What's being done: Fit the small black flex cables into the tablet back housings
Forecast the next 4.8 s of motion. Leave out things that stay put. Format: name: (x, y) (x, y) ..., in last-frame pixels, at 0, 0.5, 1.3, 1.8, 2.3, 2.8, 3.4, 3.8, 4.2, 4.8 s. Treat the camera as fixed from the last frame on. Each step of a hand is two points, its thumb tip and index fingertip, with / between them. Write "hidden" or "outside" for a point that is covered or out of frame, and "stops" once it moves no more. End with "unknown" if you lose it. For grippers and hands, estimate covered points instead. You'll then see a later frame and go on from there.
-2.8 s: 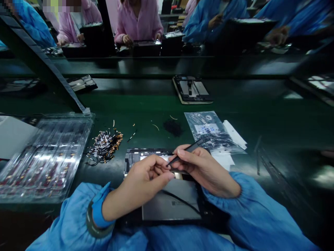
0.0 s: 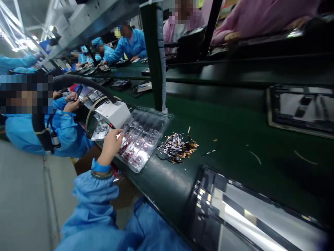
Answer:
black tweezers: hidden hidden (256, 232) (274, 231) outside hidden (292, 240) (291, 239) outside outside
small black flex cable: hidden (128, 138) (245, 180) (248, 191) (256, 174) hidden (292, 205) (300, 210) (305, 217) (312, 213)
left hand: (122, 134)/(123, 130) (131, 135)/(129, 136) (238, 192)/(242, 181) (245, 195)/(250, 185) (242, 187)/(239, 180) (268, 214)/(277, 201) (269, 211)/(269, 209) (262, 210)/(266, 212) (259, 205)/(278, 214) (260, 203)/(293, 214)

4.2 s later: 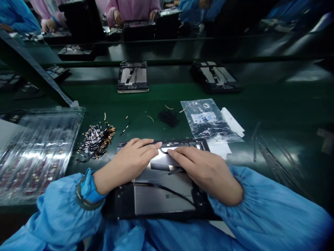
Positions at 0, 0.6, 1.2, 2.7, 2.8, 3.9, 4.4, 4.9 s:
black tweezers: (177, 171) (177, 170) (180, 174) hidden hidden hidden hidden (146, 82)
black tablet housing with silver panels: (163, 180) (163, 180) (163, 180) (118, 147) (124, 144) hidden hidden (115, 80)
clear plastic tray, emptied: (34, 152) (34, 152) (34, 152) (34, 152) (34, 152) (34, 152) (34, 152) (27, 159)
left hand: (149, 157)/(158, 155) (149, 155)/(162, 150) (152, 158)/(164, 151) (151, 163)/(147, 188) (150, 167)/(144, 182) (136, 139)/(140, 138) (41, 161)/(32, 156) (62, 177)/(57, 181)
right hand: (180, 157)/(170, 152) (182, 156)/(170, 151) (185, 158)/(174, 152) (207, 170)/(200, 164) (207, 170)/(200, 166) unknown

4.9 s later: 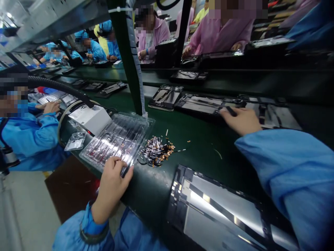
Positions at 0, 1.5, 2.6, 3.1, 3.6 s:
black tweezers: (231, 112) (258, 181) hidden (282, 213) (149, 158)
black tablet housing with silver panels: (201, 105) (179, 128) stops
clear plastic tray, emptied: (117, 142) (195, 184) hidden (205, 222) (130, 187)
clear plastic tray of flex cables: hidden (112, 147) (118, 143) (121, 134) hidden
left hand: (131, 166)/(127, 166) (98, 172)/(101, 164) (92, 158)/(96, 160) (97, 143)/(102, 144) unknown
right hand: (220, 107)/(221, 112) (226, 176)/(213, 169) unknown

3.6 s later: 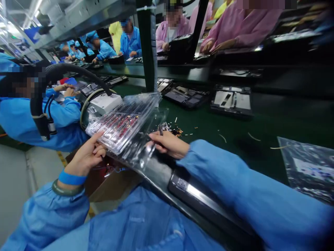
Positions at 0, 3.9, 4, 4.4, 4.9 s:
black tweezers: (161, 132) outside outside outside outside
small black flex cable: hidden (178, 127) (179, 131) (185, 151) hidden
right hand: (148, 135)/(150, 141) outside outside outside outside

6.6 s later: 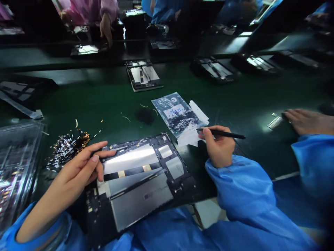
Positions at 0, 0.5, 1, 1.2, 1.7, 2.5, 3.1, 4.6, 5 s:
black tweezers: (221, 133) (218, 133) (219, 132) (216, 133) (217, 135) (140, 149) (140, 150) (147, 135) (148, 136)
small black flex cable: hidden hidden hidden hidden hidden (119, 175) (120, 174) (89, 157) (99, 160)
left hand: (100, 154)/(106, 145) (100, 154)/(107, 145) (100, 155)/(106, 146) (99, 155)/(107, 147) (98, 155)/(104, 141) (128, 178)/(134, 178) (126, 174)/(131, 181) (88, 162)/(94, 150) (97, 163)/(102, 169)
right hand: (203, 128)/(207, 128) (201, 129)/(205, 129) (201, 129)/(204, 129) (200, 129)/(204, 130) (199, 131)/(202, 131) (129, 151)/(138, 151) (128, 153)/(135, 153) (130, 143)/(135, 142) (131, 144)/(135, 144)

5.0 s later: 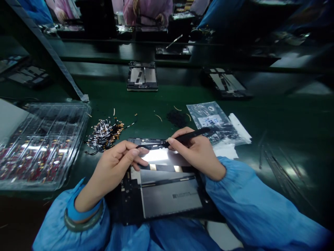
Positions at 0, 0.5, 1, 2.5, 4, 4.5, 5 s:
black tweezers: (188, 137) (188, 137) (212, 131) (227, 161) (207, 153) (170, 165) hidden
small black flex cable: (142, 146) (141, 145) (139, 134) (159, 144) hidden hidden hidden
left hand: (141, 148)/(142, 155) (137, 147)/(138, 158) (130, 143)/(141, 145) (159, 151)/(160, 152) (126, 155)/(129, 159) unknown
right hand: (168, 139)/(171, 141) (169, 141)/(171, 142) (186, 133)/(180, 136) (195, 150)/(190, 153) (176, 150)/(174, 160) (178, 152)/(167, 148) (177, 154)/(168, 150)

